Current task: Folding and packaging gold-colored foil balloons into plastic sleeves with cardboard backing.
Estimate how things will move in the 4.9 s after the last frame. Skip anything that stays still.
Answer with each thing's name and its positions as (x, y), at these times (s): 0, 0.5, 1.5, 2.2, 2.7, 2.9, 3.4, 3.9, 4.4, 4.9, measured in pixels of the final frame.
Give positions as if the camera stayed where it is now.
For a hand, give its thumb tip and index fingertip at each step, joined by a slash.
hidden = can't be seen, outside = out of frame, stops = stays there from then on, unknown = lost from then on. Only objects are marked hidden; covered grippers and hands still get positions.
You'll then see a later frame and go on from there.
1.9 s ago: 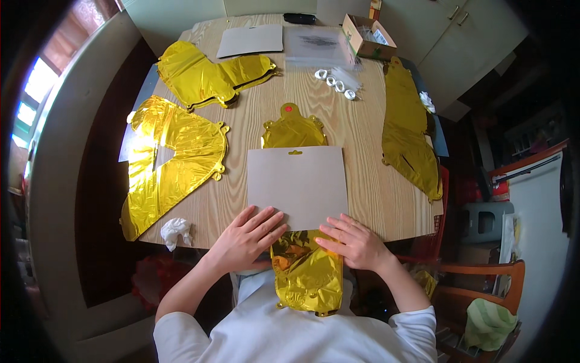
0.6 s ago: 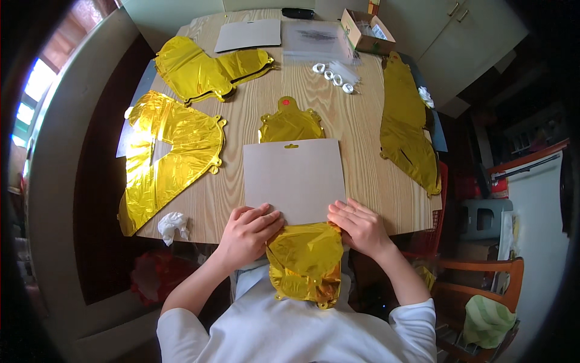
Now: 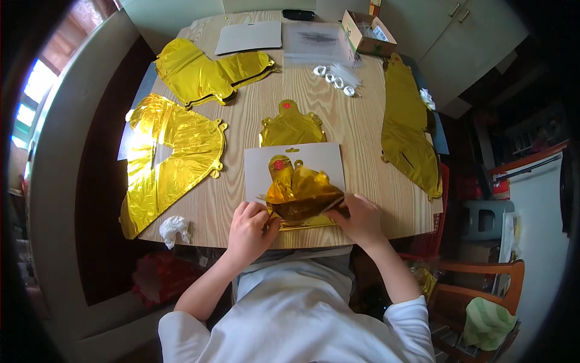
folded gold foil balloon bundle: (301, 195) (299, 178) (298, 175) (300, 174) (299, 173) (299, 173) (299, 174) (300, 174) (299, 176) (296, 172)
left hand: (275, 221)/(267, 222) (275, 213)/(266, 216) (319, 269)/(318, 225) (313, 269)/(314, 222) (304, 265)/(295, 216) (306, 265)/(284, 214) (325, 272)/(324, 224) (325, 272)/(325, 225) unknown
right hand: (328, 210)/(336, 198) (324, 207)/(338, 185) (324, 202)/(326, 188) (317, 227)/(340, 185) (325, 218)/(340, 184) (327, 216)/(340, 184) (331, 206)/(342, 175) (327, 182)/(326, 158) (324, 153)/(326, 138) (305, 213)/(300, 175)

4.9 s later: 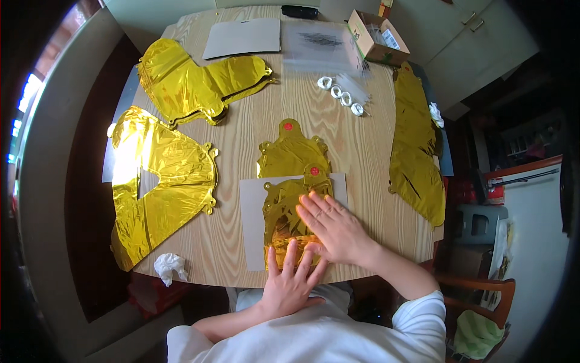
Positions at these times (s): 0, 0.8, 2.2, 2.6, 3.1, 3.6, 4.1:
folded gold foil balloon bundle: (295, 200) (298, 200) (297, 191) (297, 191) (295, 185) (294, 175) (293, 174)
printed cardboard backing card: (294, 221) (295, 219) (312, 279) (297, 263) (300, 254) (302, 245) hidden
left hand: (321, 302)/(325, 258) (320, 301)/(328, 256) (236, 265)/(233, 237) (307, 296)/(310, 254) unknown
right hand: (305, 247)/(301, 208) (333, 172)/(339, 162) (364, 308)/(367, 313) (342, 298)/(338, 295) (323, 198)/(322, 179) (323, 194)/(321, 176) (318, 175)/(326, 141)

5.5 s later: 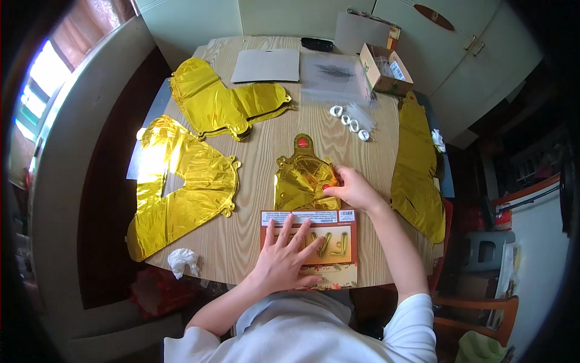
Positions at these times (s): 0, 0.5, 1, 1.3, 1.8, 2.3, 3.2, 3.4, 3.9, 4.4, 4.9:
folded gold foil balloon bundle: (305, 184) (306, 184) (309, 189) (307, 210) (308, 237) (313, 241) (307, 240) (306, 236) (310, 244) (308, 241) (308, 238)
right hand: (324, 190)/(324, 179) (319, 193)/(317, 184) (324, 199)/(320, 192) (328, 220)/(326, 215) (331, 244)/(328, 241) (329, 252)/(328, 246) (316, 257)/(333, 219) (315, 260)/(338, 214) (315, 264)/(340, 210) (313, 278)/(324, 240) (315, 261)/(322, 243)

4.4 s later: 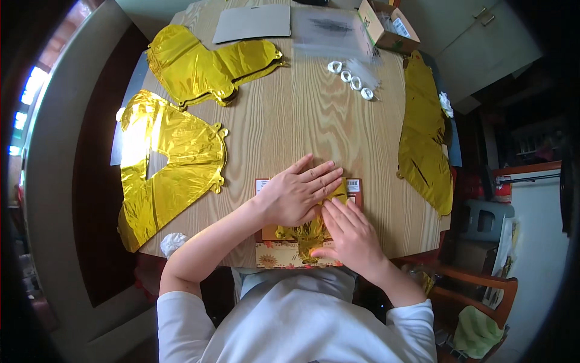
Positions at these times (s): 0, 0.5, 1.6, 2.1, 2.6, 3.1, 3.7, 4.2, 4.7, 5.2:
folded gold foil balloon bundle: (308, 213) (309, 209) (313, 206) (313, 206) (313, 210) (308, 223) (307, 232) (312, 230) (306, 232) (301, 226)
printed cardboard backing card: (308, 225) (308, 225) (308, 225) (308, 225) (308, 226) (303, 244) stops
left hand: (318, 206)/(341, 177) (317, 207)/(340, 178) (318, 205)/(340, 179) (319, 205)/(341, 178) (324, 214)/(346, 192) (319, 244)/(341, 227) (317, 254)/(337, 230) (314, 253)/(302, 206) (286, 249)/(273, 205) (282, 253)/(256, 196)
right hand: (316, 253)/(326, 211) (316, 234)/(323, 214) (314, 227)/(318, 224) (317, 235)/(317, 230) (312, 269)/(316, 240) (311, 281)/(315, 260) (332, 223)/(334, 209) (332, 242)/(335, 209) (333, 251)/(335, 207) (332, 246)/(335, 202)

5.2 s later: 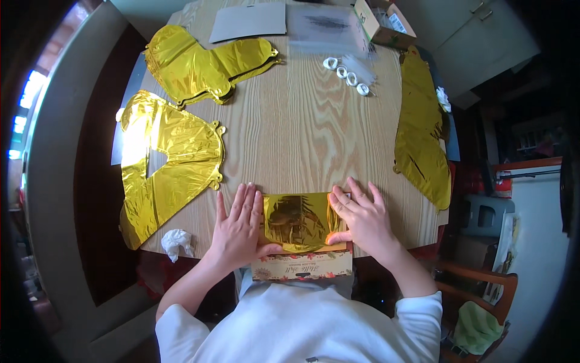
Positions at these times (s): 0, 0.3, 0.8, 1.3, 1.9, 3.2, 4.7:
folded gold foil balloon bundle: (299, 221) (304, 224) (305, 221) (300, 189) (299, 187) (275, 235) (309, 196)
printed cardboard backing card: (302, 238) (302, 238) (301, 238) (297, 210) (328, 252) (332, 192) (315, 195)
left hand: (280, 248)/(254, 192) (305, 225)/(318, 183) (314, 238)/(333, 193) (311, 202)/(326, 163) (312, 201)/(329, 161) (249, 257)/(259, 243) (315, 224)/(319, 177)
right hand: (330, 241)/(332, 197) (331, 238)/(334, 195) (320, 266)/(321, 243) (316, 249)/(313, 241) (348, 287)/(345, 281) (364, 205)/(365, 193) unknown

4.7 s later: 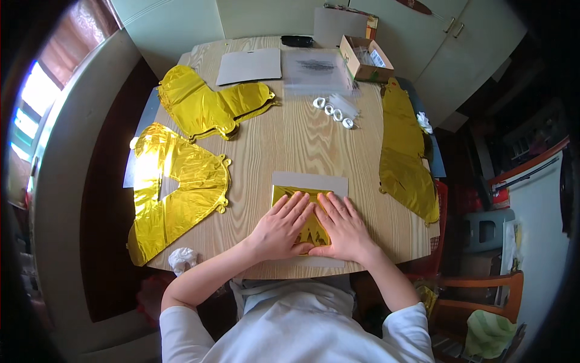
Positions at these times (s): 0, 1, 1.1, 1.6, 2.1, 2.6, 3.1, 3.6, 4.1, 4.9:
folded gold foil balloon bundle: (304, 220) (298, 221) (298, 219) (299, 218) (297, 220) (275, 262) (264, 249) (248, 233) (256, 231) (270, 266)
printed cardboard backing card: (310, 218) (307, 217) (307, 217) (307, 217) (307, 218) (279, 256) (269, 241) (253, 219) (259, 218) (274, 258)
clear plastic sleeve: hidden hidden hidden hidden hidden hidden hidden (316, 75) (317, 61) (308, 169)
left hand: (311, 244)/(312, 202) (271, 253)/(288, 190) (268, 252)/(286, 189) (266, 251)/(284, 187) (263, 237)/(255, 207) (254, 280)/(266, 281) (249, 272)/(259, 265) (235, 256)/(242, 245) (240, 253)/(247, 245) (257, 283)/(265, 274)

